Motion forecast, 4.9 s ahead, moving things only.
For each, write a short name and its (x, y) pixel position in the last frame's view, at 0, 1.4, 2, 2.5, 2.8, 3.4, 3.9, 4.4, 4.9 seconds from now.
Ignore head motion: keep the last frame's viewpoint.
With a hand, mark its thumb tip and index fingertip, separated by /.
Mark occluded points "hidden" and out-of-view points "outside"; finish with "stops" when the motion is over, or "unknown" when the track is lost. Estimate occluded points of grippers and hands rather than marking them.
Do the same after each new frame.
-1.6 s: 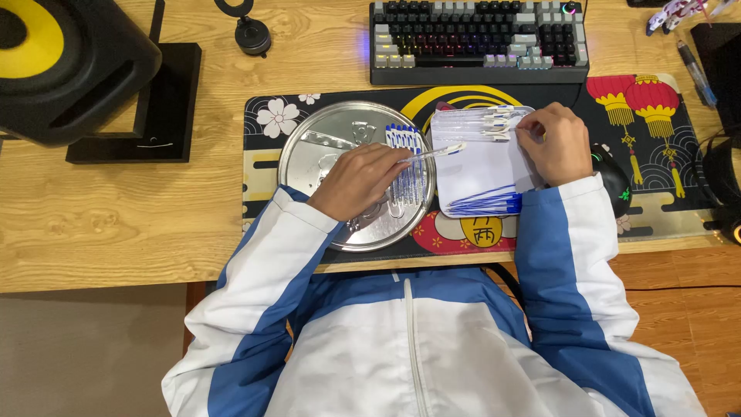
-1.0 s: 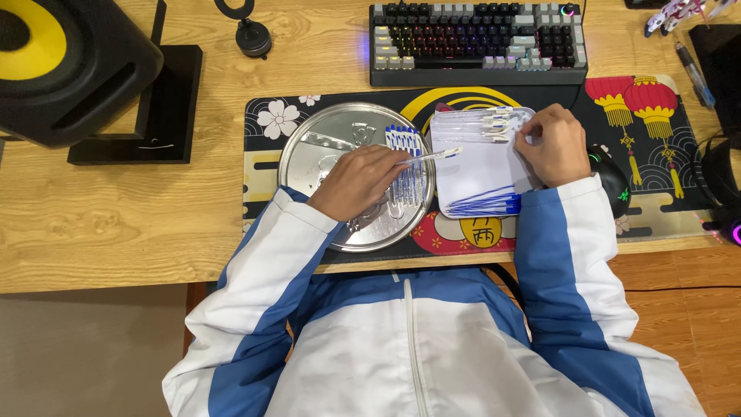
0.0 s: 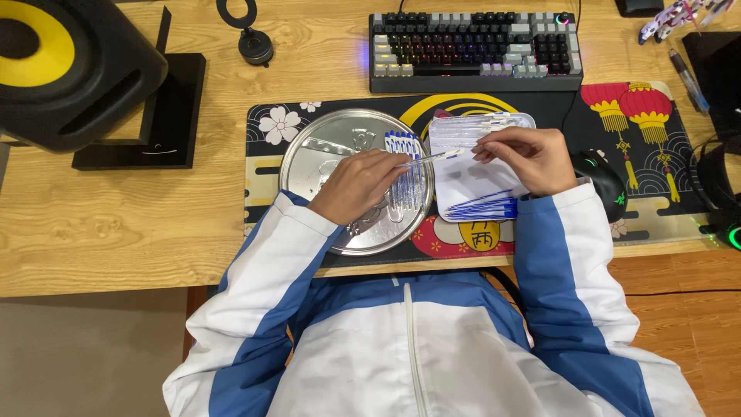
thin blue ink refill: hidden hidden hidden (475, 205) (474, 210) (477, 201) (491, 188) (514, 169) (534, 137)
right hand: (487, 145)/(478, 141) (475, 155)/(471, 145) (468, 180)/(461, 163) (464, 211)/(457, 196) (467, 215)/(463, 208) (467, 211)/(459, 207) (474, 181)/(464, 162) (485, 158)/(479, 143) (494, 144)/(483, 141)

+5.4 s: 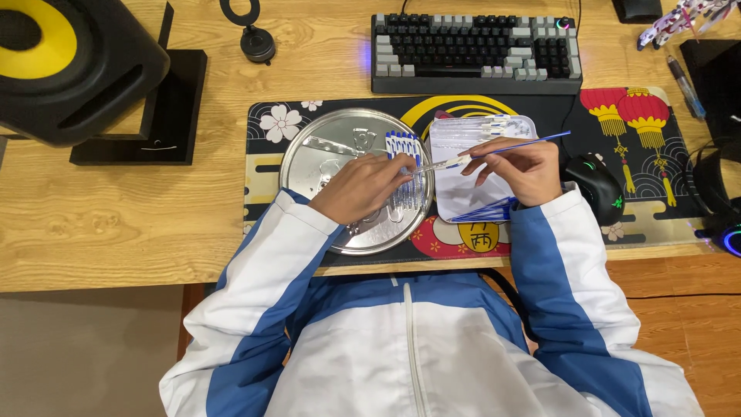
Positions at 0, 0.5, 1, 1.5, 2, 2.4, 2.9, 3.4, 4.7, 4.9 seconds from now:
clear pen barrel with white clip: (431, 167) (432, 170) (425, 164) (427, 159) (427, 162) (432, 155) (424, 146) (428, 147) (426, 160) (431, 166)
thin blue ink refill: (521, 144) (511, 150) (467, 144) (435, 155) (437, 157) (440, 154) hidden hidden hidden hidden
blue pen push button: hidden hidden hidden (522, 199) (522, 195) (503, 157) (475, 131) (495, 129) (472, 159) (471, 169)
left hand: (405, 178)/(413, 167) (406, 179)/(413, 170) (408, 180)/(410, 168) (409, 179)/(413, 166) (408, 180)/(411, 168) (405, 169)/(407, 160) (397, 162)/(406, 148) (395, 161)/(406, 147) (400, 164)/(418, 154) (400, 166)/(418, 157)
right hand: (484, 156)/(474, 154) (477, 162)/(468, 161) (516, 171)/(509, 163) (532, 198)/(523, 190) (534, 197)/(531, 195) (511, 167)/(511, 159) (480, 132)/(479, 128) (496, 130)/(498, 124) (500, 162)/(454, 153) (480, 171)/(451, 165)

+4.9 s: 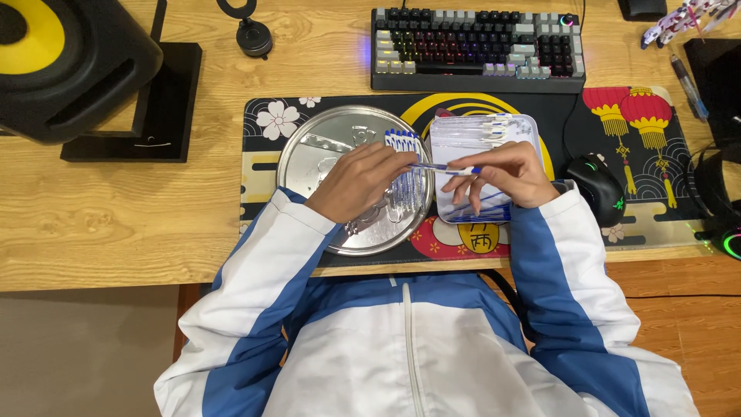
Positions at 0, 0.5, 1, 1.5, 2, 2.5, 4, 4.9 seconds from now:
clear pen barrel with white clip: (432, 168) (429, 168) (434, 169) (379, 155) (379, 163) (388, 165) (391, 172) hidden
blue pen push button: (472, 171) (471, 170) (476, 169) (387, 125) (381, 134) (385, 135) hidden hidden
clear pen barrel with white clip: hidden hidden hidden hidden hidden hidden (472, 149) (456, 155)
left hand: (400, 167)/(418, 158) (403, 171)/(418, 164) (408, 176)/(422, 164) (380, 172)/(379, 128) (388, 186)/(371, 143) (393, 183)/(383, 147) (387, 167)/(398, 142) (400, 166)/(411, 137)
right hand: (482, 174)/(452, 166) (456, 179)/(439, 165) (446, 176)/(433, 167) (463, 144)/(450, 115) (470, 138)/(455, 130) (467, 149)/(455, 145) (481, 156)/(486, 148) (462, 162)/(458, 154)

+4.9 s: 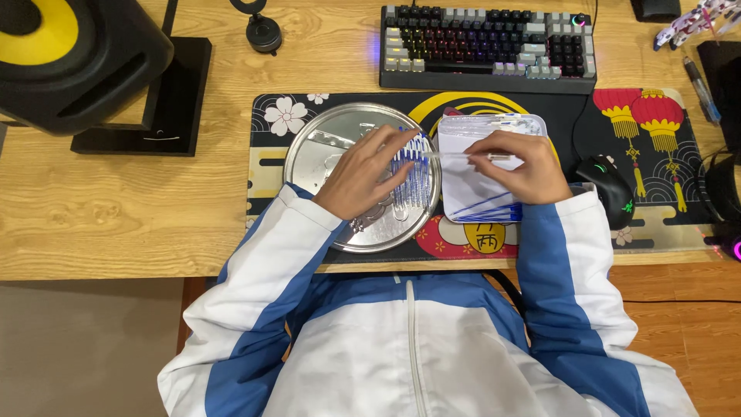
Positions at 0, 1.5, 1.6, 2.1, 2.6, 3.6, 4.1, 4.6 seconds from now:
clear pen barrel with white clip: (463, 155) (441, 169) (441, 171) (439, 167) (434, 151) (434, 154) (433, 141) (432, 142)
left hand: (407, 165)/(419, 137) (412, 177)/(422, 165) (413, 176)/(422, 166) (412, 176)/(421, 164) (405, 162)/(416, 150) (401, 161)/(415, 149) (402, 159)/(413, 153) (402, 158)/(412, 155)
right hand: (470, 162)/(466, 154) (532, 131)/(541, 131) (532, 133)/(541, 131) (535, 116)/(545, 115) (463, 157)/(456, 157) (472, 158)/(463, 148) (458, 200)/(445, 190) (459, 223)/(452, 216)

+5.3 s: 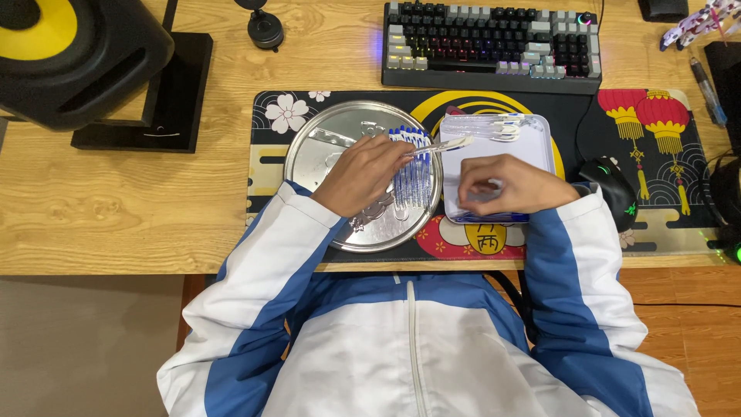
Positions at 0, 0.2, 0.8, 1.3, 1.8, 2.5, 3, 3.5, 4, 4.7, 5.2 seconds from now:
thin blue ink refill: (477, 204) (482, 183) (480, 168) (483, 152) (508, 143) (532, 138) (508, 152) (434, 143) (438, 150) (436, 160) hidden
blue pen push button: hidden hidden hidden hidden hidden hidden hidden (531, 202) (532, 199) (519, 170) (478, 151)
left hand: (403, 160)/(414, 154) (401, 159)/(414, 153) (402, 159)/(412, 154) (403, 159)/(412, 153) (402, 159)/(413, 151) (402, 161)/(415, 151) (409, 165)/(423, 159) (413, 165)/(416, 161) (415, 170)/(418, 161) (411, 171)/(411, 168) (406, 169)/(414, 165)
right hand: (464, 212)/(458, 203) (481, 187)/(477, 175) (485, 158)/(490, 153) (487, 140)/(485, 138) (513, 126)/(499, 122) (509, 144)/(491, 145) (483, 166)/(472, 136) (527, 196)/(518, 186) (531, 203)/(528, 199) (523, 183)/(521, 170) (478, 156)/(472, 151)

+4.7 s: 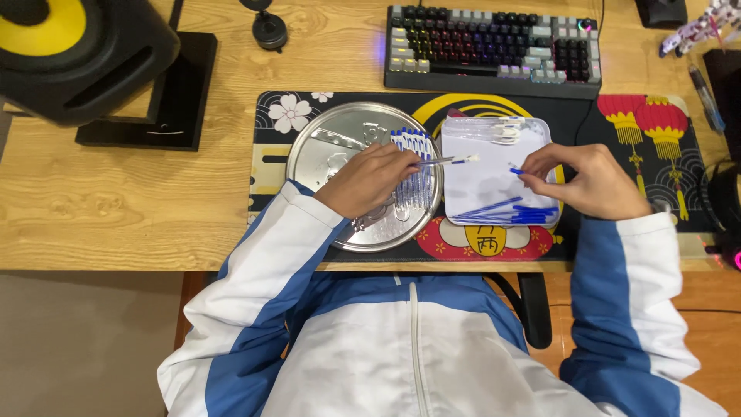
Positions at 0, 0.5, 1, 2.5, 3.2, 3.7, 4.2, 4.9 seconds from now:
clear pen barrel with white clip: (440, 161) (436, 161) (440, 158) (444, 178) (444, 179) (416, 152) (377, 155) (388, 164)
blue pen push button: (520, 171) (479, 152) (499, 147) (482, 183) (481, 182) (440, 139) (379, 124) (390, 131)
left hand: (413, 172)/(413, 168) (407, 170)/(416, 166) (408, 167)/(416, 167) (414, 178)/(428, 173) (416, 184)/(428, 180) (411, 170)/(429, 147) (385, 175)/(374, 138) (398, 170)/(383, 143)
right hand: (523, 185)/(522, 172) (479, 157)/(474, 152) (494, 151)/(490, 146) (493, 193)/(453, 175) (462, 191)/(454, 174) (470, 162)/(465, 126) (491, 143)/(478, 138) (483, 141)/(472, 130)

